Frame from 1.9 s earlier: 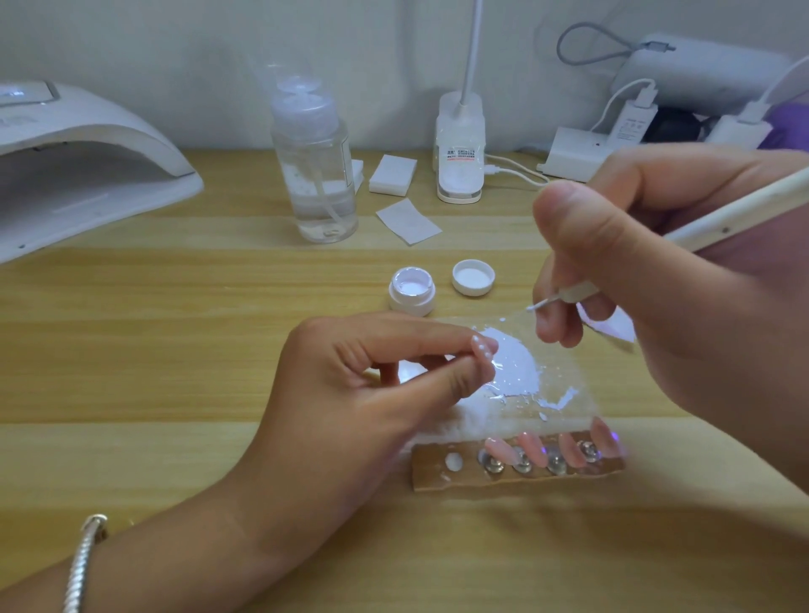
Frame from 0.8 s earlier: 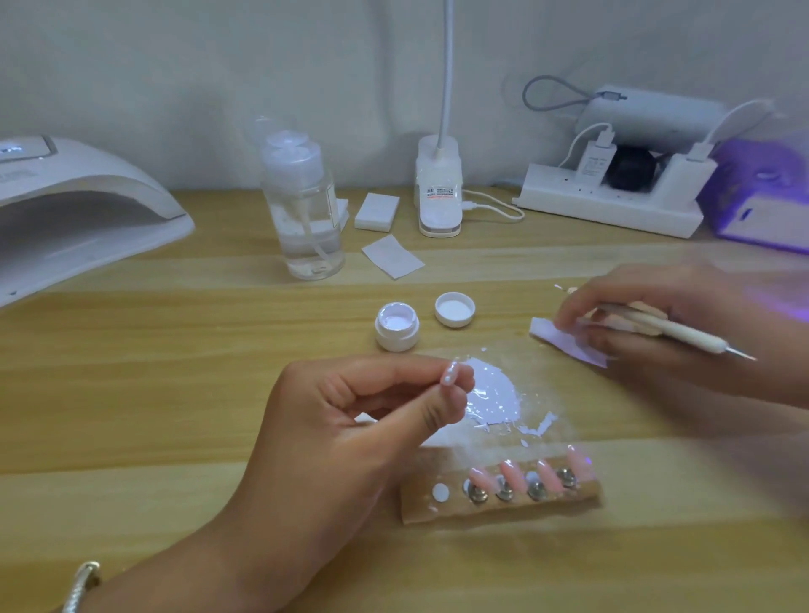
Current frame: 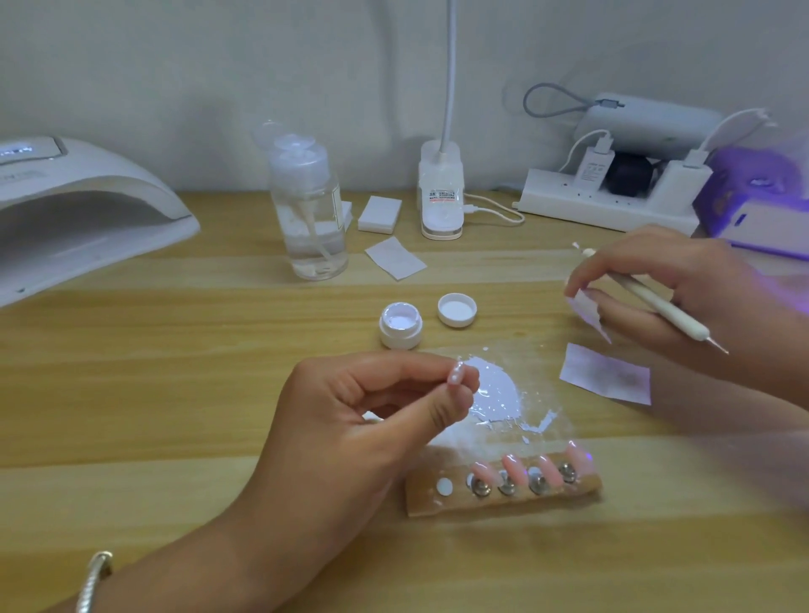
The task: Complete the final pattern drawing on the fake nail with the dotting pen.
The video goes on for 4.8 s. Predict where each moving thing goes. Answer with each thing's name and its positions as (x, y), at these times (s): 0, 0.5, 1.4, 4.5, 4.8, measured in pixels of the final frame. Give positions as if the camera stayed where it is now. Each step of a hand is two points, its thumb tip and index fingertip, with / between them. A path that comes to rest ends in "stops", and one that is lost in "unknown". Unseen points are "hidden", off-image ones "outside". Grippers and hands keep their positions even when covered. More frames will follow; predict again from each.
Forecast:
white dotting pen: (650, 297) (638, 315) (607, 361) (620, 371) (624, 379)
white lint-free wipe: (588, 312) (559, 324) (493, 350) (485, 345) (483, 357)
left hand: (473, 399)/(481, 377) (473, 402)/(482, 377) (462, 384)/(469, 351) (464, 379)/(472, 360) (461, 380)/(469, 360)

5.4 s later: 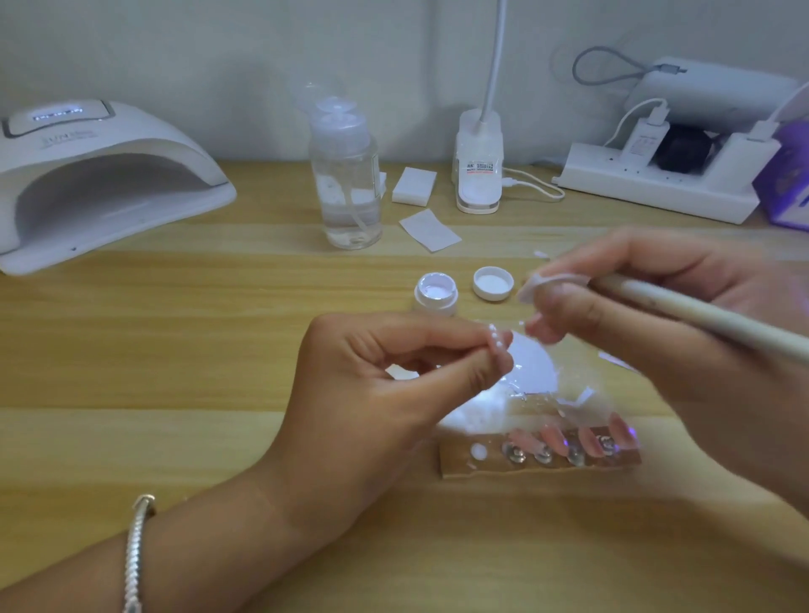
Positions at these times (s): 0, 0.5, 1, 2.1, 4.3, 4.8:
white dotting pen: (702, 316) (664, 293) (650, 299) (652, 281) hidden hidden
small pink fake nail on metal holder: (497, 339) (480, 440) (478, 432) hidden (478, 443) (478, 443)
pink fake nail on metal holder: (523, 444) (523, 444) (523, 444) (528, 412) (523, 369) (523, 370)
white lint-free wipe: (544, 284) (592, 278) (597, 283) hidden hidden hidden
left hand: (510, 357)/(517, 332) (505, 480)/(514, 451) (502, 463)/(509, 445) (553, 415)/(542, 409) (539, 386)/(550, 394) unknown
right hand: (562, 303)/(549, 297) (584, 286)/(584, 285) (584, 287)/(585, 293) (582, 266)/(575, 327) unknown

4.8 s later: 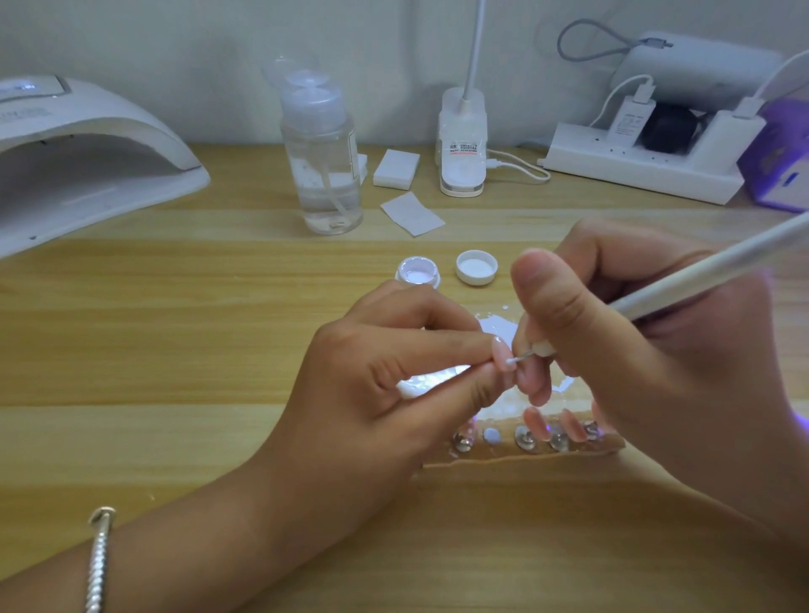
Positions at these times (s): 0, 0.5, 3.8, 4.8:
white dotting pen: hidden (686, 257) hidden (591, 273)
pink fake nail on metal holder: (503, 356) (503, 357) hidden (464, 328)

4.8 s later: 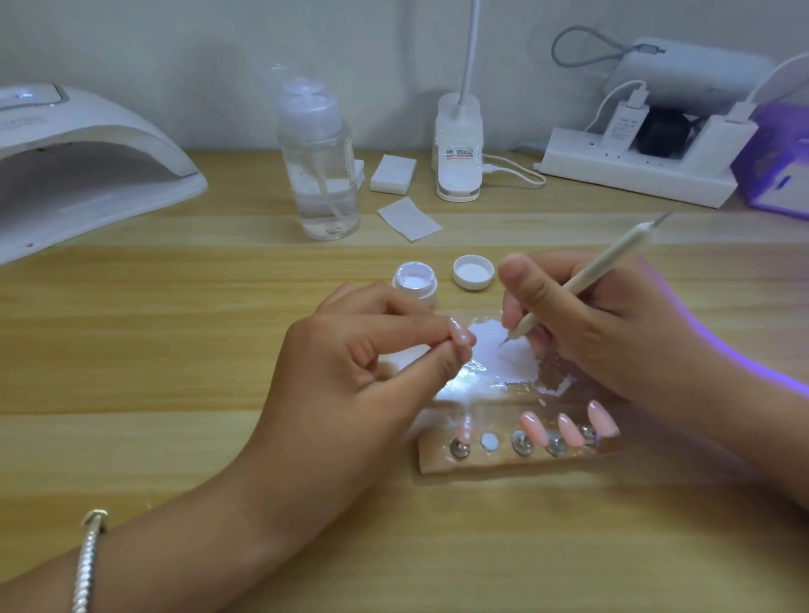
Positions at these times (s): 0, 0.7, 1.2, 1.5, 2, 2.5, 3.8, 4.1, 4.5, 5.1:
white dotting pen: (585, 278) (673, 302) (664, 304) (665, 299) (664, 295) (702, 262) (686, 266) stops
pink fake nail on metal holder: (460, 334) (492, 369) (493, 370) (493, 370) (496, 372) (476, 344) (518, 428) (513, 427) (498, 423) (495, 423)
left hand: (474, 348)/(485, 345) (494, 370)/(504, 368) (493, 371)/(503, 364) (492, 372)/(503, 365) (493, 374)/(504, 369) (492, 363)/(503, 349) (554, 452)/(545, 425) (542, 452)/(534, 422) (529, 451)/(529, 434) (510, 475)/(499, 440)
right hand: (512, 246)/(517, 323) (527, 259)/(537, 334) (518, 259)/(527, 333) (513, 265)/(524, 334) (519, 260)/(530, 334) (593, 206)/(593, 275) (563, 224)/(571, 289) (561, 226)/(572, 293) (558, 229)/(568, 292) (557, 232)/(567, 297)

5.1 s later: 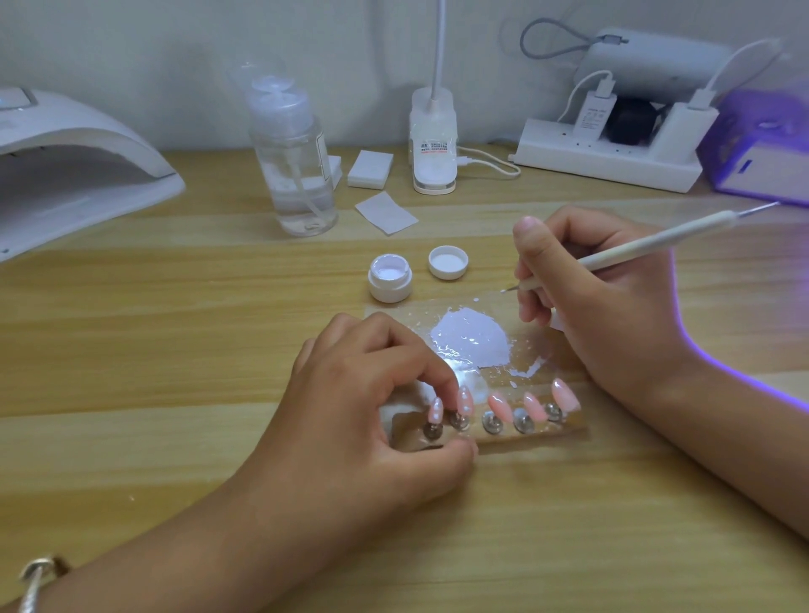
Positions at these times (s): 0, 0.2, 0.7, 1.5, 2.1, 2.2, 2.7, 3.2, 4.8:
white dotting pen: (636, 248) (636, 248) (626, 249) (570, 250) (585, 250) (605, 245) (658, 233) (653, 254) hidden
pink fake nail on metal holder: (499, 409) (499, 409) (507, 409) (402, 309) (420, 321) (429, 326) (445, 337) (457, 350) hidden
left hand: (479, 453)/(468, 420) (479, 451)/(471, 424) (523, 412)/(512, 403) (437, 336)/(428, 314) (448, 335)/(452, 327) (453, 341)/(459, 325) (470, 352)/(474, 338) (477, 358)/(475, 365) unknown
right hand: (521, 220)/(533, 282) (517, 222)/(530, 284) (516, 220)/(527, 280) (474, 243)/(500, 309) (512, 214)/(499, 285) (511, 217)/(505, 275) (505, 219)/(525, 298) (501, 237)/(524, 309) unknown

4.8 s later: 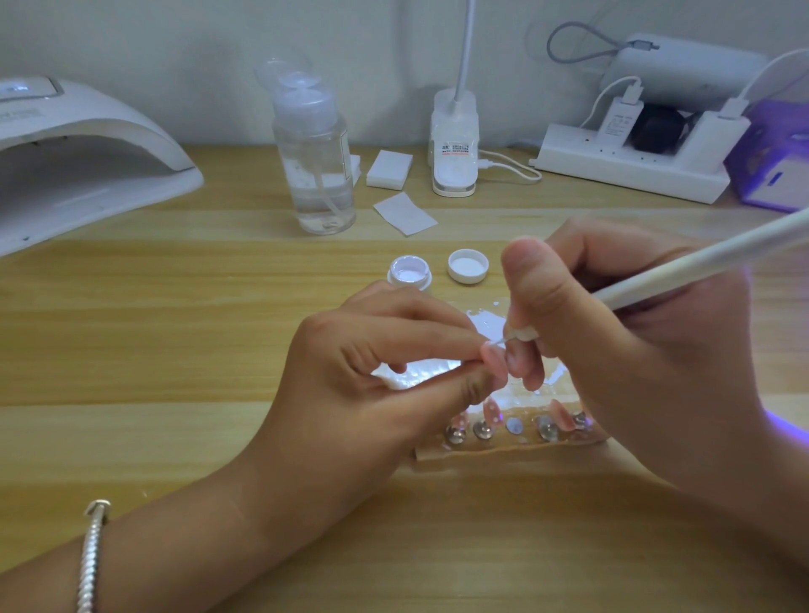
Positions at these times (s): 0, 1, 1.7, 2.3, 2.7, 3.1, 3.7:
white dotting pen: hidden (629, 230) (682, 243) (654, 274) (652, 276) (653, 263) (587, 249)
pink fake nail on metal holder: hidden (479, 345) (477, 346) (487, 355) (488, 356) (488, 355) (448, 313)

